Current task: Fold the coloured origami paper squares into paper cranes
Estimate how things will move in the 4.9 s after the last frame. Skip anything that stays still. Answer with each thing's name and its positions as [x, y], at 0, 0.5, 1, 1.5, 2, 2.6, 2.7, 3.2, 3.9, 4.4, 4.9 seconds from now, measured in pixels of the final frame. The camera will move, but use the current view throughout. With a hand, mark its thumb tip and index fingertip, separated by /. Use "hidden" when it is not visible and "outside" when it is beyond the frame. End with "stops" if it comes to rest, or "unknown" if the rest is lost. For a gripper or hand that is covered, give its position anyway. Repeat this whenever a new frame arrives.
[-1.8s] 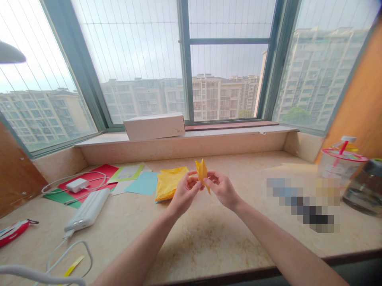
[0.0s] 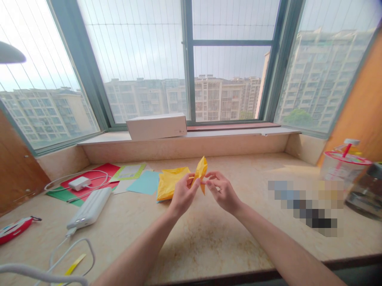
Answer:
left hand: [202, 179]/[201, 178] [205, 182]/[206, 184] [204, 181]/[203, 178] [198, 177]/[197, 173] [201, 182]/[201, 180] [200, 181]/[200, 175] [201, 181]/[201, 178] [201, 183]/[203, 180] [202, 181]/[200, 181] [197, 182]/[200, 184] [200, 183]/[197, 176]
right hand: [207, 182]/[202, 187] [206, 182]/[208, 177] [204, 183]/[204, 175] [204, 184]/[205, 174] [206, 183]/[207, 172] [209, 180]/[206, 171] [208, 179]/[206, 173] [209, 181]/[206, 173] [211, 175]/[211, 171] [214, 173]/[208, 174] [205, 184]/[203, 177]

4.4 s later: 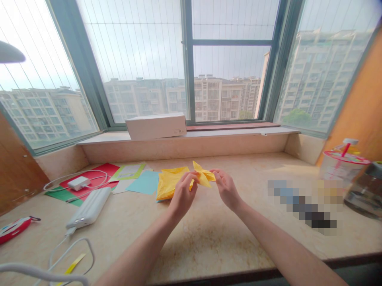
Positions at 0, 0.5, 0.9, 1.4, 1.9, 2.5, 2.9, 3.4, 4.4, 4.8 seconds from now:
yellow origami paper: [204, 176] [200, 175] [199, 177] [202, 175] [202, 175] [201, 177] [201, 178] [205, 178] [203, 187] [200, 185]
left hand: [196, 182]/[200, 184] [200, 182]/[197, 176] [200, 184]/[198, 177] [199, 179]/[197, 177] [194, 177]/[195, 173] [199, 180]/[196, 177] [199, 178]/[197, 175] [199, 179]/[203, 171] [195, 178]/[199, 177] [195, 177]/[191, 170]
right hand: [214, 173]/[208, 174] [205, 184]/[202, 176] [208, 183]/[201, 176] [210, 182]/[204, 171] [211, 178]/[209, 176] [210, 180]/[205, 180] [207, 181]/[205, 176] [210, 178]/[208, 173] [206, 186]/[204, 183] [206, 186]/[205, 184]

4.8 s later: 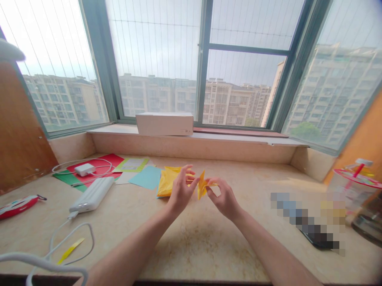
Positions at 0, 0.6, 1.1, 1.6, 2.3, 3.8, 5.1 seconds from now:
yellow origami paper: [202, 186] [204, 184] [203, 175] [202, 173] [201, 181] [208, 187] [204, 188]
left hand: [198, 178]/[195, 170] [202, 181]/[197, 190] [194, 173]/[195, 182] [190, 169]/[193, 175] [202, 183]/[204, 180] [187, 169]/[197, 166] [192, 171]/[192, 175]
right hand: [208, 188]/[207, 186] [209, 188]/[206, 191] [215, 183]/[212, 185] [219, 181]/[213, 179] [212, 181]/[210, 178] [222, 175]/[221, 171] [215, 176]/[212, 180]

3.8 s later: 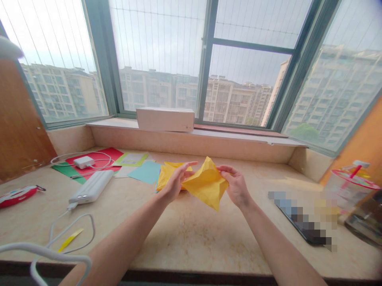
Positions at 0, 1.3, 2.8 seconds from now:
yellow origami paper: [207, 183] [203, 184] [179, 170]
left hand: [187, 164]/[197, 162] [192, 167]/[191, 170] [170, 170]/[173, 169]
right hand: [221, 172]/[221, 167] [215, 172]/[211, 176] [190, 173]/[191, 177]

